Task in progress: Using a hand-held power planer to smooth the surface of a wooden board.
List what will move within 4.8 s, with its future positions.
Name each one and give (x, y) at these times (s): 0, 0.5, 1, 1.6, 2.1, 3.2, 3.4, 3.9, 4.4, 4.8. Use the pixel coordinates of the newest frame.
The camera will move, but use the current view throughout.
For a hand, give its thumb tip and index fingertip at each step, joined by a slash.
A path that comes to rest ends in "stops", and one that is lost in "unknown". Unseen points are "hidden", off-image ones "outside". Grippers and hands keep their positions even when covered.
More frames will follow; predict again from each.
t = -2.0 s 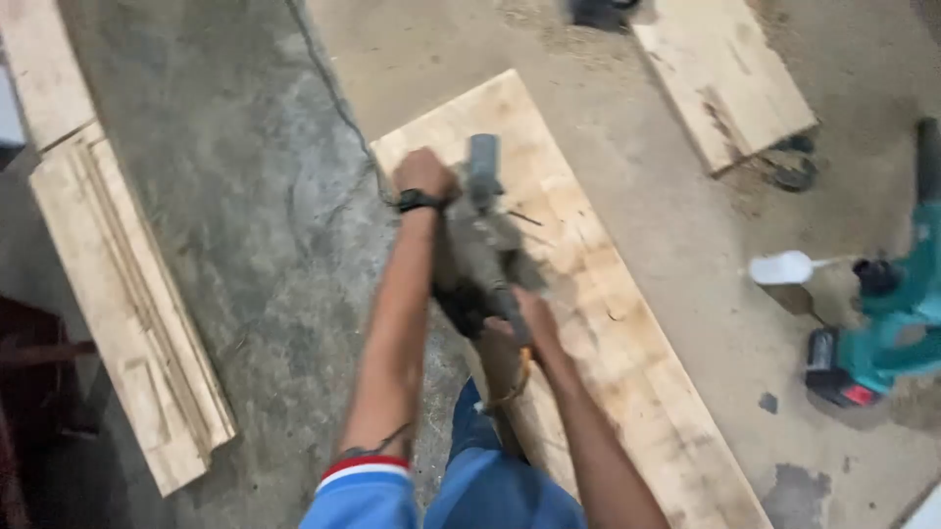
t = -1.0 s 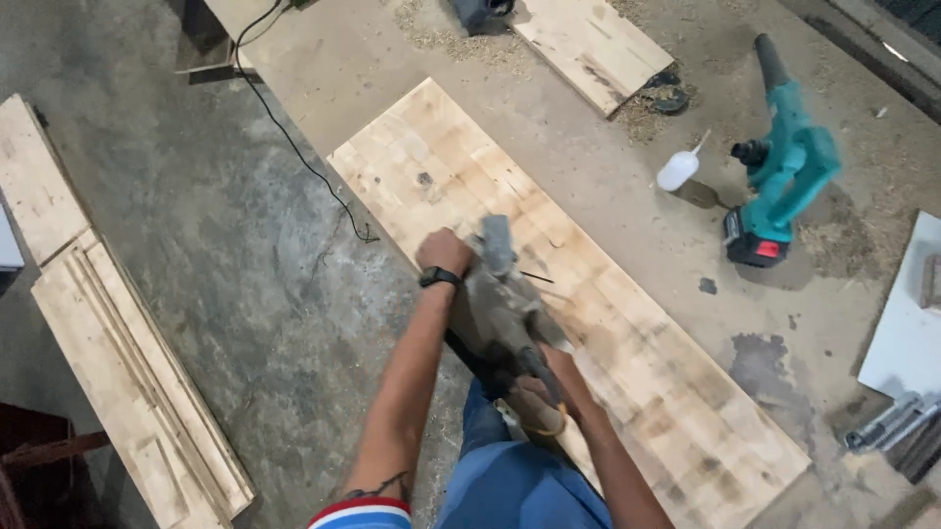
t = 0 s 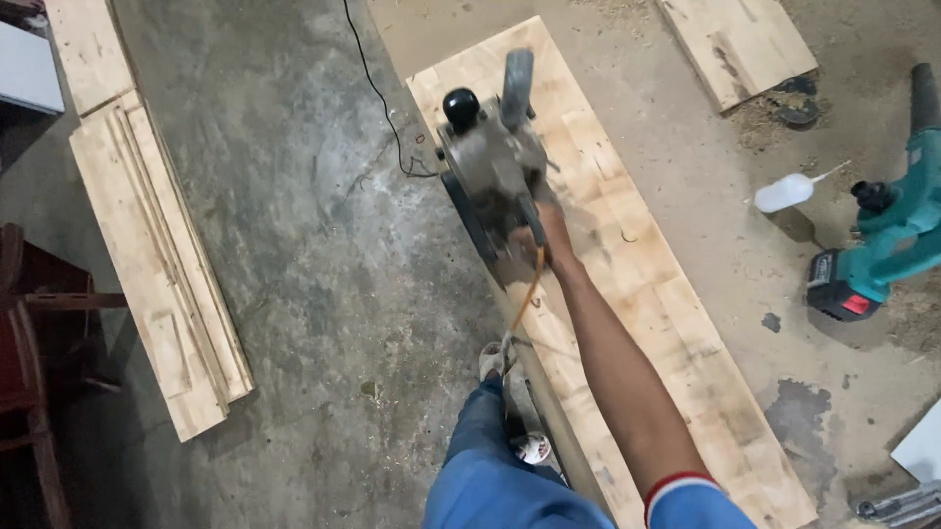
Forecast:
grey corded power planer: (493, 172) (522, 246) (625, 398) (589, 239) (571, 164) (623, 353) (586, 310) (520, 227) (523, 184) (552, 169)
left hand: (399, 490)/(389, 491) (418, 461)/(422, 460) outside (408, 510)/(410, 505) (423, 487)/(415, 488) (577, 293)/(573, 270) (578, 235)/(565, 217) (498, 153)/(497, 160) (494, 112)/(495, 122) (524, 95)/(519, 100)
right hand: (514, 236)/(532, 228) (540, 308)/(558, 303) (648, 470)/(651, 463) (630, 292)/(621, 294) (604, 189)/(594, 196) (624, 430)/(630, 413) (591, 387)/(606, 372) (541, 272)/(536, 284) (554, 232)/(544, 235) (580, 216)/(571, 221)

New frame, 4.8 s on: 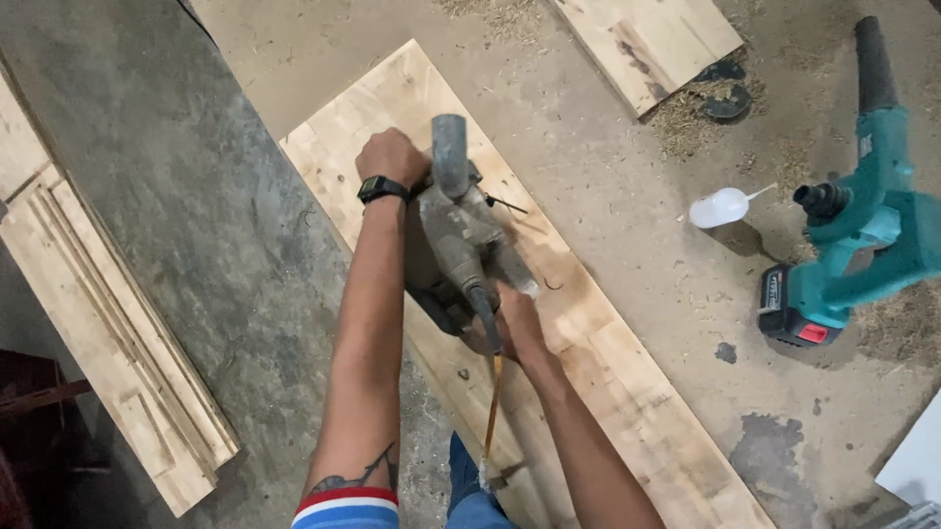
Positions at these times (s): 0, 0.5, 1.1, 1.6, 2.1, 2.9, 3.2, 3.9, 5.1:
grey corded power planer: (456, 238) (512, 212) (561, 208) (539, 208) (517, 236) (462, 274) (434, 286) (397, 312) (453, 218)
left hand: (409, 156)/(408, 159) (472, 129)/(467, 125) (533, 115)/(519, 114) (506, 120)/(497, 120) (475, 138)/(472, 140) (412, 189)/(410, 192) (387, 205)/(386, 210) (337, 230)/(346, 252) (409, 141)/(401, 147)
right hand: (493, 294)/(486, 297) (526, 299)/(534, 289) (569, 293)/(570, 267) (553, 293)/(560, 283) (533, 299)/(539, 294) (486, 336)/(489, 326) (472, 342)/(471, 330) (450, 361)/(434, 346) (487, 282)/(484, 269)

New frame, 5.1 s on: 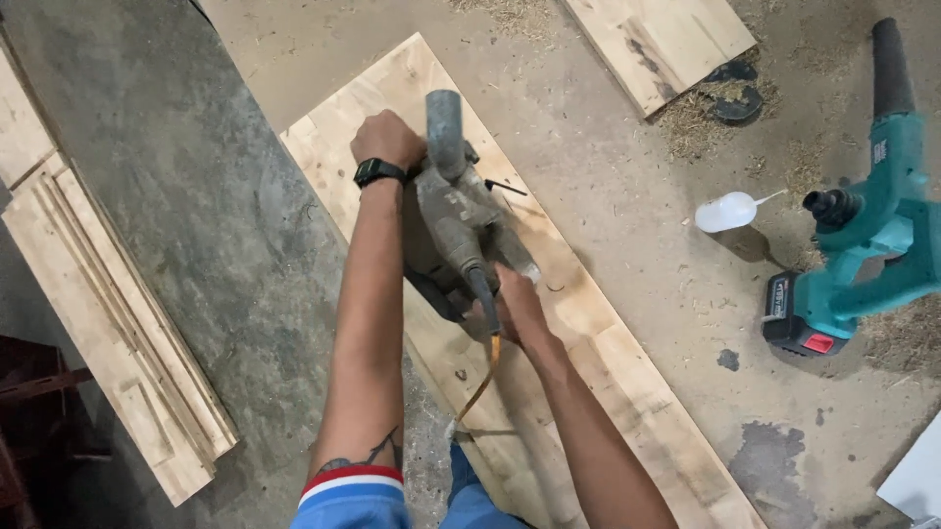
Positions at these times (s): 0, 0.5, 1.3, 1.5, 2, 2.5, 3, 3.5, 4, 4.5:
grey corded power planer: (453, 217) (509, 207) (552, 211) (541, 215) (515, 242) (478, 264) (438, 285) (407, 309) (434, 353) (463, 395)
left hand: (410, 137)/(401, 143) (470, 124)/(464, 122) (523, 125)/(510, 122) (507, 131)/(499, 127) (470, 147)/(468, 148) (433, 174)/(431, 176) (390, 197)/(386, 202) (350, 227)/(356, 236) (380, 271)/(381, 277) (427, 302)/(425, 304)
right hand: (485, 283)/(483, 270) (526, 299)/(525, 276) (561, 298)/(564, 273) (553, 308)/(552, 288) (544, 303)/(542, 307) (502, 323)/(502, 325) (468, 347)/(471, 324) (452, 369)/(436, 347) (462, 424)/(475, 386) (506, 469)/(501, 439)

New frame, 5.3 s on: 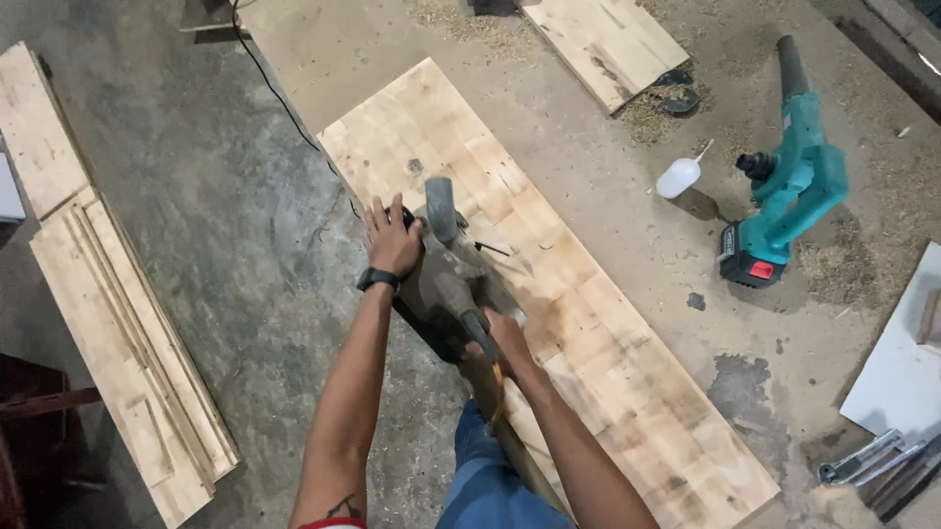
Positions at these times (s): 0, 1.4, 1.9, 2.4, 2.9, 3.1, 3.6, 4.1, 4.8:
grey corded power planer: (443, 284) (473, 317) (501, 279) (539, 240) (579, 225) (586, 225) (576, 229) (564, 246) (540, 266)
left hand: (420, 222)/(399, 196) (443, 246)/(441, 253) (468, 207)/(463, 209) (504, 168)/(498, 172) (547, 155)/(544, 160) (557, 152)/(553, 162) (552, 160)/(543, 160) (536, 169)/(534, 171) (509, 191)/(505, 192)
right hand: (479, 316)/(477, 329) (523, 365)/(507, 350) (537, 304)/(530, 319) (558, 289)/(560, 285) (594, 299)/(598, 290) (600, 297)/(604, 287) (590, 301)/(591, 282) (573, 313)/(587, 307) (553, 313)/(557, 322)

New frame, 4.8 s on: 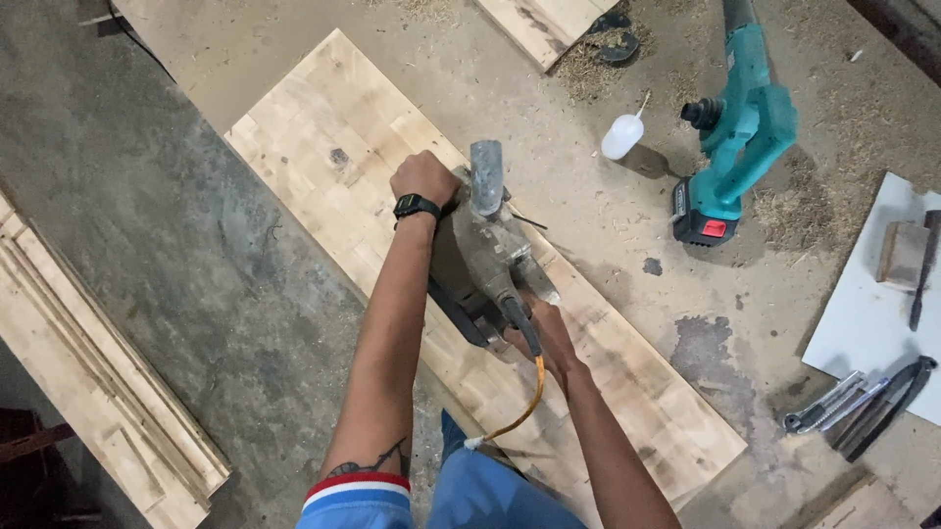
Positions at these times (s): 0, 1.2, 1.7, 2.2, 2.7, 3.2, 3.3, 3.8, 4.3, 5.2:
grey corded power planer: (482, 256) (419, 314) (400, 326) (409, 310) (441, 259) (479, 215) (490, 209) (518, 206) (565, 267) (555, 294)
left hand: (439, 177)/(436, 178) (373, 240)/(370, 242) (346, 252)/(355, 264) (355, 236)/(363, 247) (396, 183)/(394, 186) (436, 142)/(434, 145) (446, 138)/(440, 139) (478, 133)/(473, 140) (521, 182)/(520, 194) (512, 217)/(506, 223)
right hand: (500, 305)/(507, 313) (460, 357)/(461, 368) (446, 371)/(434, 356) (457, 352)/(446, 347) (478, 299)/(478, 307) (505, 286)/(504, 266) (513, 284)/(511, 258) (560, 250)/(541, 248) (579, 344)/(595, 313) (581, 360)/(590, 343)

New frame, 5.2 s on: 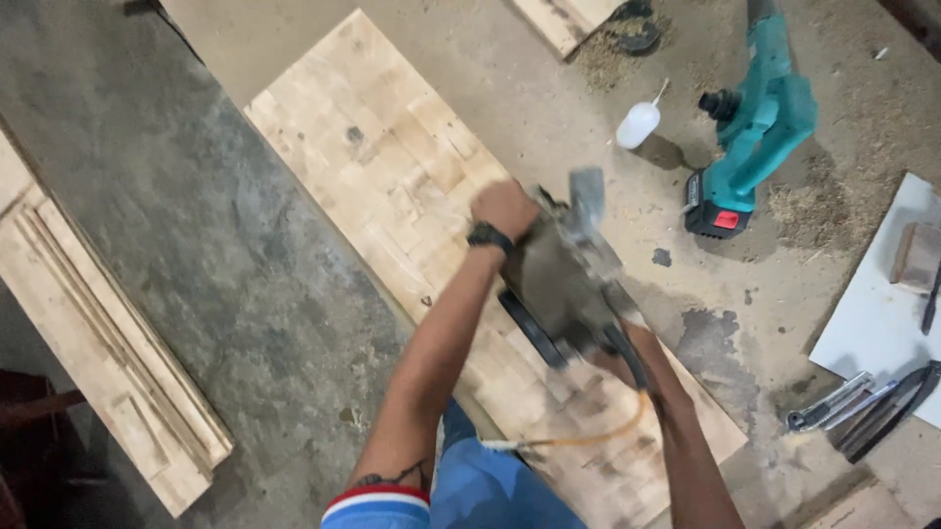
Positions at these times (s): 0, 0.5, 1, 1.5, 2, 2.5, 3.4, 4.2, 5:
grey corded power planer: (565, 279) (482, 211) (458, 267) (485, 282) (434, 186) (456, 235) (434, 181) (487, 259) (473, 169)
left hand: (525, 200)/(519, 207) (428, 136)/(430, 141) (410, 193)/(414, 197) (442, 205)/(438, 210) (383, 114)/(390, 126) (420, 160)/(418, 167) (387, 112)/(395, 124) (454, 179)/(448, 187) (427, 94)/(433, 104)
right hand: (587, 345)/(597, 330) (518, 270)/(513, 260) (500, 298)/(498, 315) (523, 342)/(514, 328) (462, 239)/(466, 233) (492, 276)/(496, 280) (469, 225)/(473, 236) (531, 310)/(525, 301) (513, 219)/(513, 222)

